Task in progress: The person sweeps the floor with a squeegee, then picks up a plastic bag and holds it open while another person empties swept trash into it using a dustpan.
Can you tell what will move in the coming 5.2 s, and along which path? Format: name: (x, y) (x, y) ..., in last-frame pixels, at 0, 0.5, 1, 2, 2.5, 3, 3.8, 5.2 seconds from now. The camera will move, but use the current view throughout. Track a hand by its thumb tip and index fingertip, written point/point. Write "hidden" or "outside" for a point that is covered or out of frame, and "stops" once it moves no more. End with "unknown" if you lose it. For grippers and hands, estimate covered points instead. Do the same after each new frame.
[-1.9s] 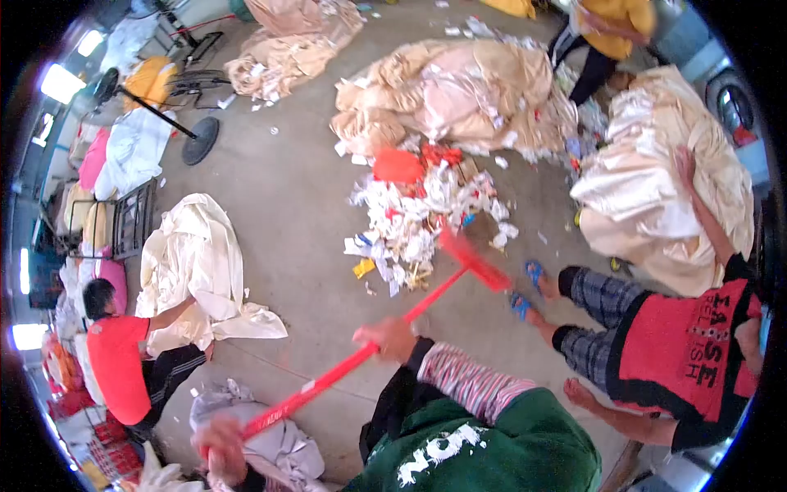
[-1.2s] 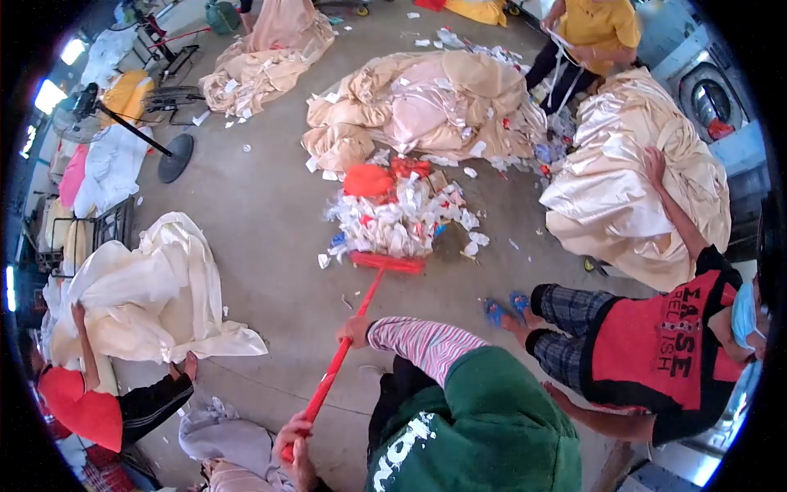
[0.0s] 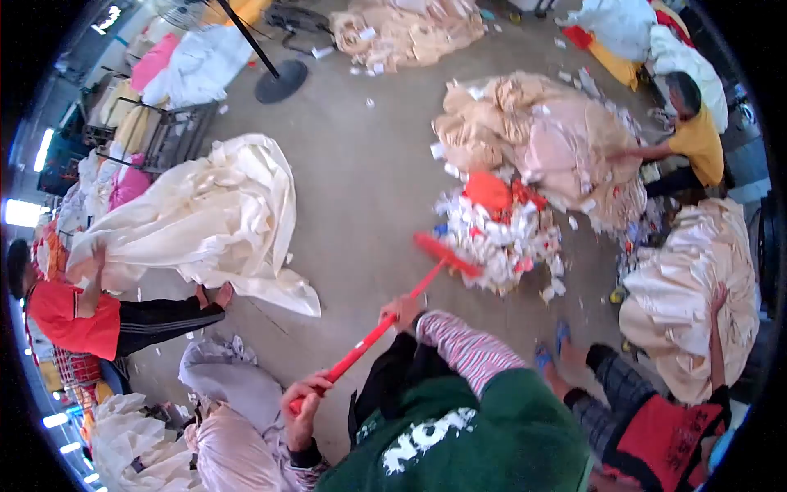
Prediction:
red long-handled broom: (386, 323) (325, 262) (348, 357) (361, 455) (312, 474) (274, 479) stops
left hand: (320, 396)/(320, 399) (287, 310)/(289, 320) (379, 421)/(378, 423) outside outside outside outside (304, 459)/(309, 454)
right hand: (393, 320)/(387, 317) (327, 283)/(329, 281) (372, 339)/(365, 341) (372, 456)/(368, 453) (326, 473)/(323, 467) (277, 479)/(277, 472) (406, 446)/(409, 441) (464, 403)/(463, 405)

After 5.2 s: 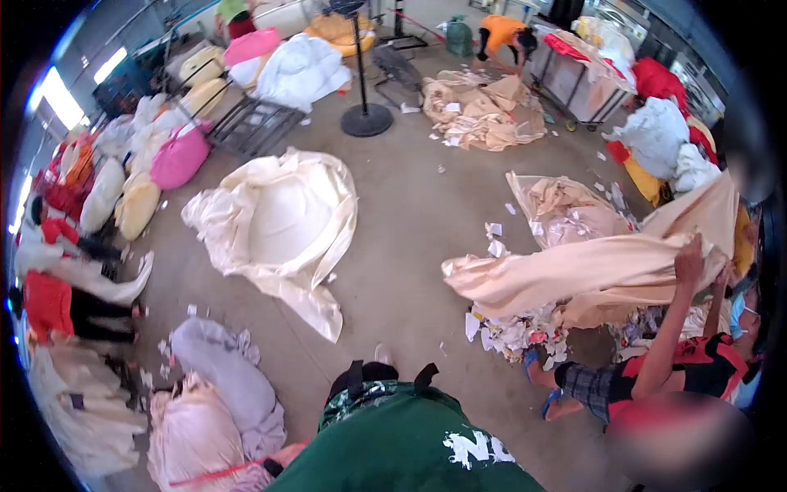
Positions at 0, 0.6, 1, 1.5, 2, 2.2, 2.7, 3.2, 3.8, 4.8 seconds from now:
left hand: (315, 454)/(321, 451) (323, 329)/(327, 330) (366, 226)/(364, 227) (416, 102)/(413, 108) (446, 83)/(442, 89) (452, 69)/(446, 72) (436, 48)/(432, 49) (419, 36)/(416, 40) (418, 37)/(417, 39) (422, 6)/(422, 8)
right hand: (476, 433)/(474, 436) (477, 369)/(476, 371) (509, 212)/(509, 219) (482, 178)/(478, 183) (506, 148)/(506, 151) (515, 101)/(515, 105) (478, 72)/(479, 76) (472, 66)/(474, 69) (448, 46)/(449, 47) (460, 37)/(460, 39)

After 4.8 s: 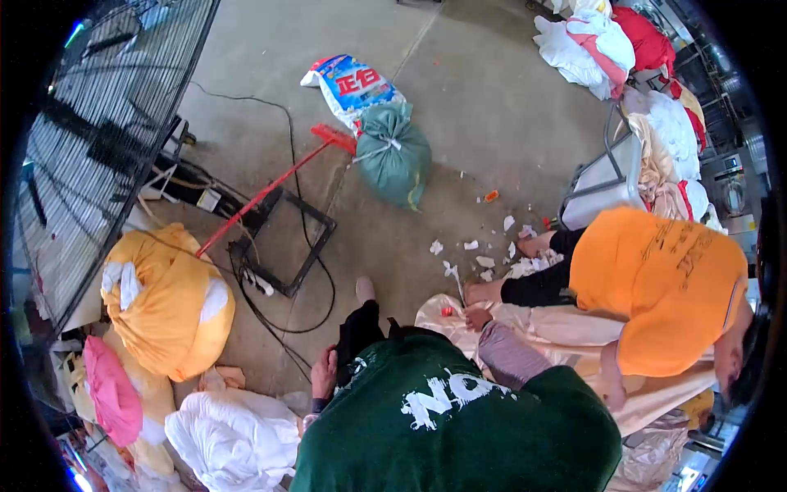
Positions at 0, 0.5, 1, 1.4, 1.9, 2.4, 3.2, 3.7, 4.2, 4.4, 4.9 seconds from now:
blue, red and white plastic detergent bag: (354, 87) (354, 87) (354, 87) (354, 87) (354, 87) (351, 90) outside outside outside outside (393, 8)
left hand: (336, 353)/(335, 347) (363, 240)/(361, 240) (463, 124)/(458, 127) (466, 76)/(462, 82) (439, 88)/(428, 95) (442, 86)/(434, 95) outside/(378, 7) outside outside outside outside
right hand: (465, 319)/(463, 319) (475, 290)/(475, 295) (545, 161)/(543, 164) (509, 95)/(507, 98) (438, 72)/(440, 77) (389, 100)/(389, 102) (414, 16)/(405, 18) outside outside/(400, 1) outside outside/(347, 7)

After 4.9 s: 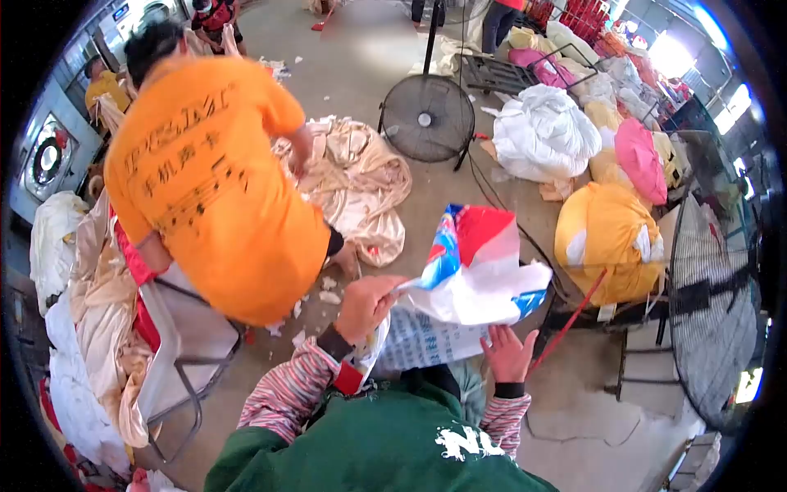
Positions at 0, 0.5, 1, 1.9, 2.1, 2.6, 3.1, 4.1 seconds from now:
blue, red and white plastic detergent bag: (449, 295) (484, 214) (463, 165) (484, 115) (483, 101) (439, 137) (398, 116) (318, 109)
left hand: (396, 292)/(404, 280) (451, 189)/(460, 175) (455, 135)/(461, 128) (414, 108)/(412, 109) (438, 58)/(431, 68) (458, 79)/(442, 73) (381, 93)/(374, 105) (318, 83)/(315, 95)
right hand: (539, 332)/(505, 321) (534, 170)/(516, 169) (473, 112)/(457, 120) (494, 114)/(489, 117) (481, 118)/(475, 122) (443, 160)/(428, 150) (472, 149)/(464, 151) (437, 105)/(435, 108)

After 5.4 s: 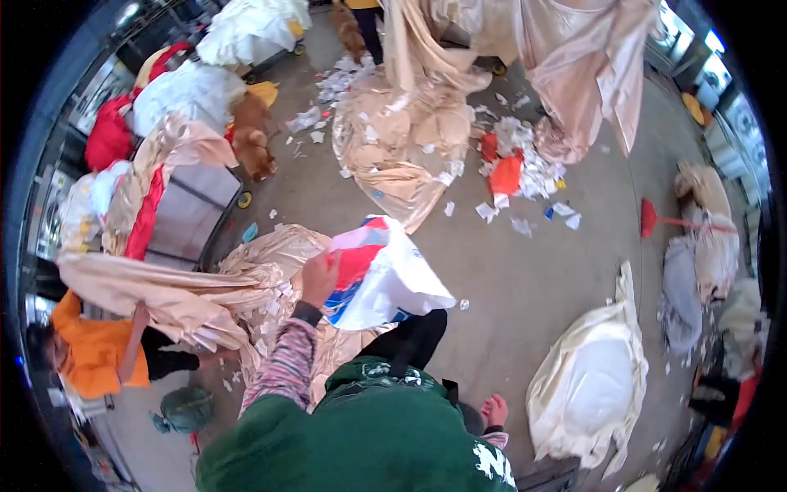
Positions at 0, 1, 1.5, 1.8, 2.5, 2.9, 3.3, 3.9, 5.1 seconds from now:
blue, red and white plastic detergent bag: (381, 276) (521, 201) (551, 202) (549, 186) (558, 159) (534, 205) (511, 200) (368, 156) (248, 117)
left hand: (341, 252)/(334, 259) (497, 176)/(483, 181) (534, 195)/(528, 200) (534, 188)/(530, 191) (583, 179)/(575, 179) (513, 264)/(501, 271) (469, 212)/(455, 176) (282, 194)/(270, 188) (214, 142)/(213, 146)
right hand: (493, 399)/(495, 394) (615, 324)/(611, 322) (649, 223)/(646, 221) (613, 192)/(608, 191) (551, 166)/(541, 163) (584, 206)/(576, 205) (559, 210)/(552, 208) (426, 136)/(417, 133) (292, 93)/(288, 91)

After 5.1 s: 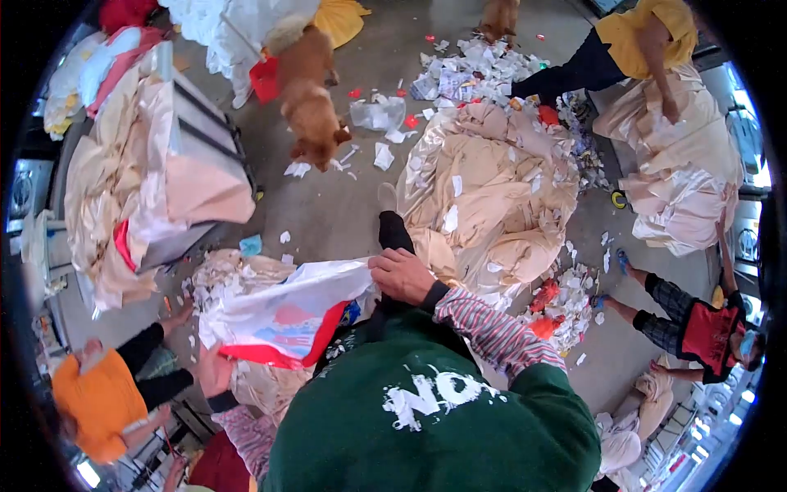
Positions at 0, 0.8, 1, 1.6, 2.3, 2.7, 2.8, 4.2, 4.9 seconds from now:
blue, red and white plastic detergent bag: (285, 314) (258, 105) (245, 82) (265, 18) (240, 25) (244, 50) (238, 42) outside outside
red dustpan with a pale handle: (263, 74) (263, 74) (263, 74) (263, 74) (263, 74) (263, 74) (263, 74) (313, 58) (439, 33)
left hand: (221, 345)/(215, 326) (215, 180)/(214, 174) (187, 145)/(194, 137) (209, 55)/(220, 61) (204, 74)/(201, 84) (232, 64)/(228, 76) (243, 42)/(239, 54) outside outside
right hand: (386, 284)/(381, 276) (342, 59)/(339, 54) (327, 38)/(327, 34) outside outside (250, 3)/(244, 8) (242, 11)/(236, 14) (291, 8)/(287, 14) outside

